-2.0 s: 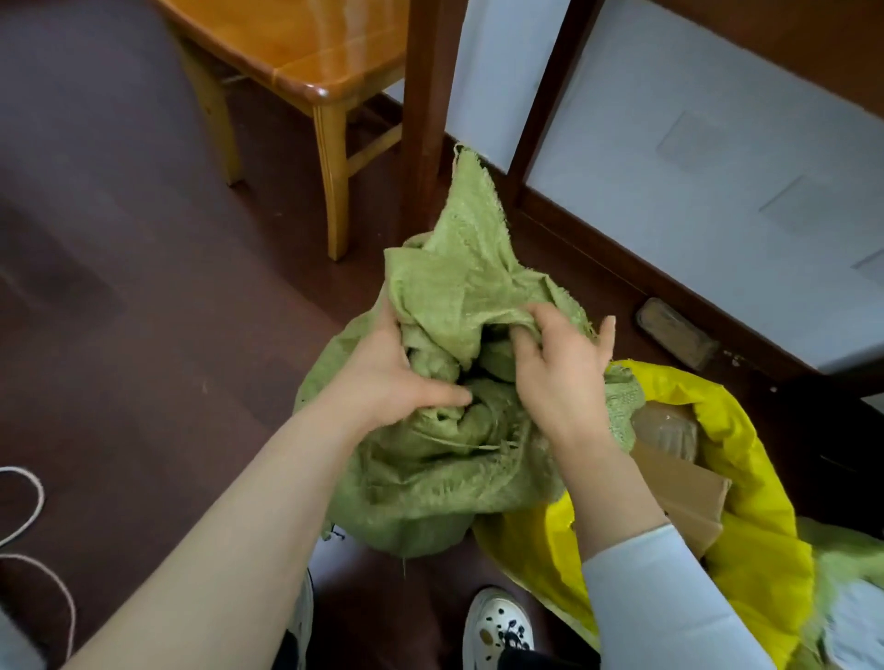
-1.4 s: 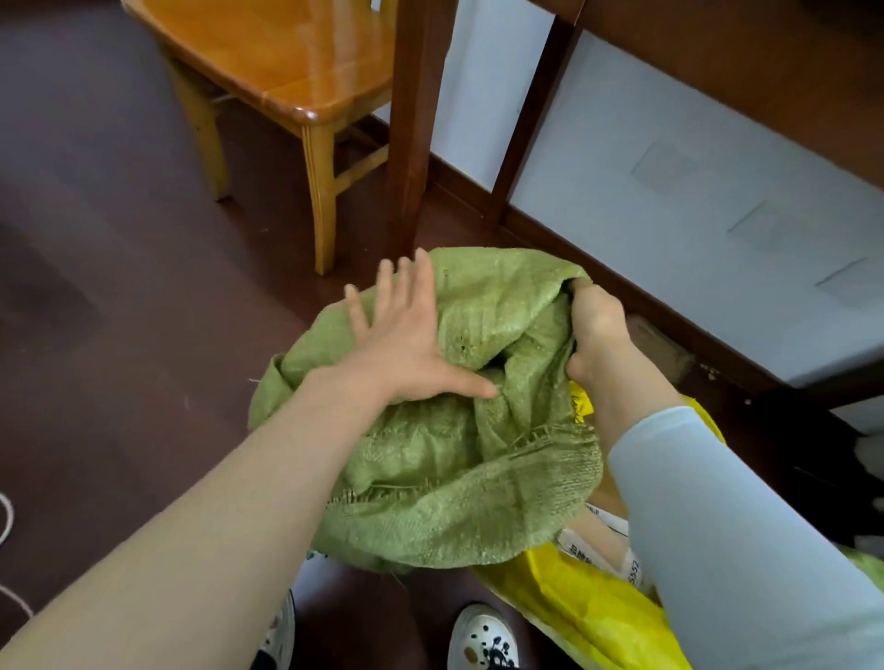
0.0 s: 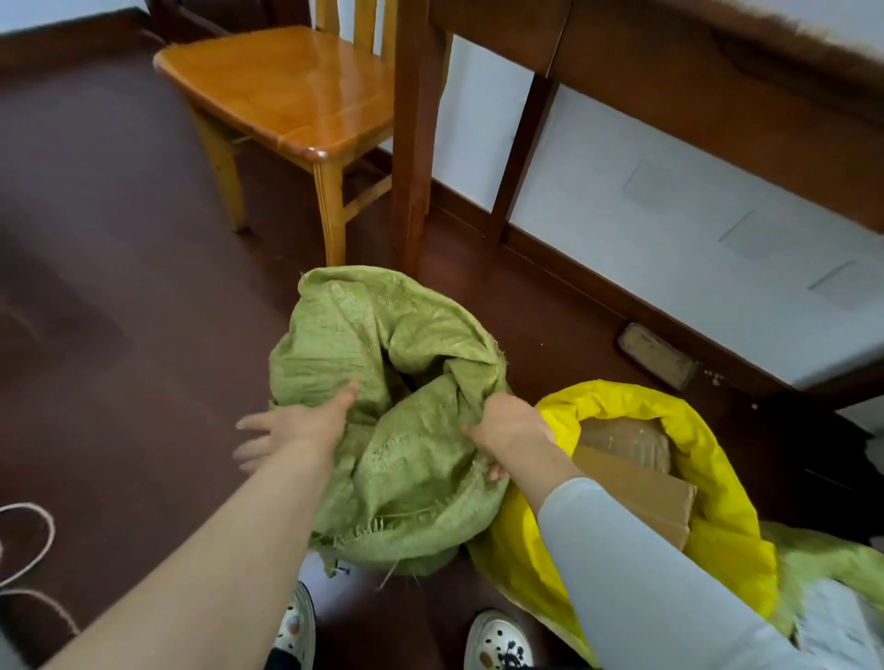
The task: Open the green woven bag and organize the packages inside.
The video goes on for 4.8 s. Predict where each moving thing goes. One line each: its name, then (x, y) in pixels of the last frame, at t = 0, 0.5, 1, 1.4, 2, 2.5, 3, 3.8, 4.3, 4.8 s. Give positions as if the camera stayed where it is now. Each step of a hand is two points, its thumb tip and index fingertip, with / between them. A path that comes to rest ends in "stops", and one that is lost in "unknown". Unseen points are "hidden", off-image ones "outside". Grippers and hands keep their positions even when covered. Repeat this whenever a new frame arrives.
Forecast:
green woven bag: (394, 414) (396, 405) (365, 406) (373, 401) (382, 444) (401, 431) (403, 448) (397, 456) (378, 428) (354, 417)
left hand: (361, 384)/(252, 424) (331, 377)/(349, 376) (299, 366)/(323, 365) (308, 363)/(331, 370) (340, 360)/(346, 385) (378, 343)/(350, 299) (336, 339)/(350, 358) (382, 356)/(378, 355) (316, 330)/(321, 341) (263, 338)/(293, 347)
right hand: (466, 422)/(487, 428) (511, 363)/(467, 371) (401, 445)/(384, 415) (416, 434)/(413, 437) (366, 355)/(370, 362) (363, 300)/(360, 295) (414, 353)/(409, 338) (360, 318)/(374, 334) (420, 303)/(418, 296) (417, 352)/(417, 342)

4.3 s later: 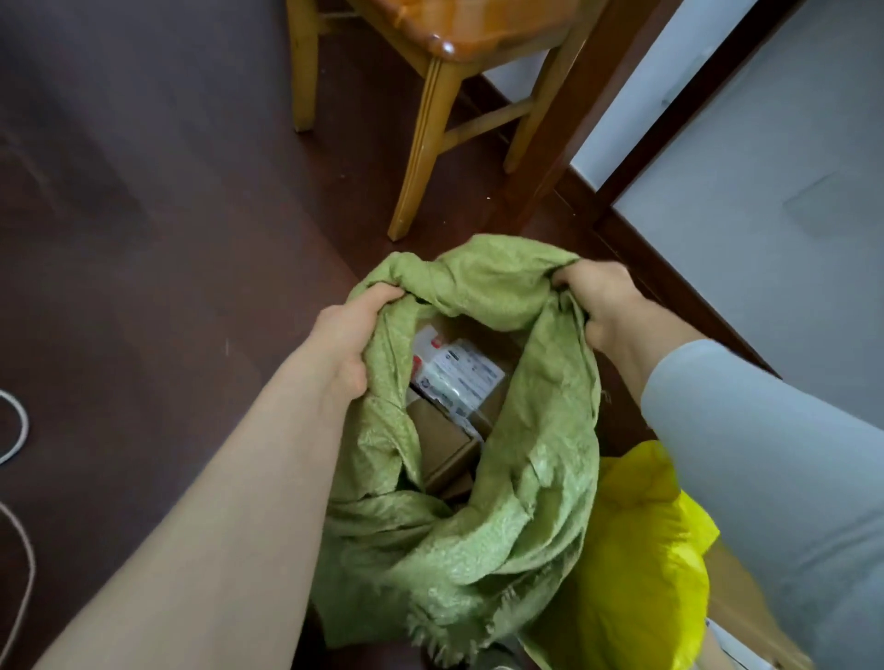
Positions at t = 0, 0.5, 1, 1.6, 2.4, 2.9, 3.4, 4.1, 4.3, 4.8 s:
green woven bag: (456, 442) (423, 414) (432, 450) (415, 464) (416, 441) (407, 437) (410, 443) (395, 508) (391, 504) (467, 411)
left hand: (409, 291)/(407, 305) (333, 282)/(368, 304) (315, 312)/(298, 242) (412, 330)/(386, 305) (348, 272)/(358, 294) (293, 292)/(313, 299) (471, 356)/(495, 257) (468, 321)/(438, 330) (489, 304)/(459, 315) (556, 322)/(534, 282)
right hand: (550, 290)/(547, 279) (519, 351)/(516, 335) (538, 335)/(554, 298) (499, 315)/(491, 308) (520, 321)/(516, 298) (518, 366)/(517, 367) (542, 366)/(501, 363) (447, 386)/(500, 404) (452, 425)/(487, 419) (546, 341)/(590, 382)

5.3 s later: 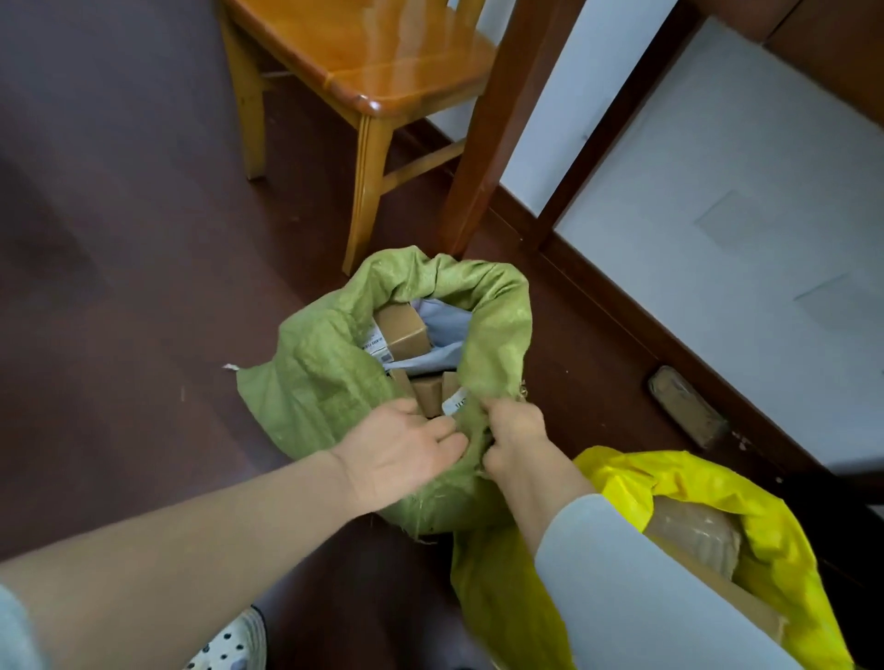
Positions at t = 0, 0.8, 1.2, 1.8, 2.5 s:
left hand: (419, 454)/(430, 457) (351, 413)/(333, 408) (331, 425)/(341, 398) (260, 372)/(242, 368) (307, 349)/(290, 298)
right hand: (469, 391)/(464, 400) (511, 376)/(566, 351) (481, 433)/(478, 437) (511, 396)/(538, 363) (511, 385)/(537, 344)

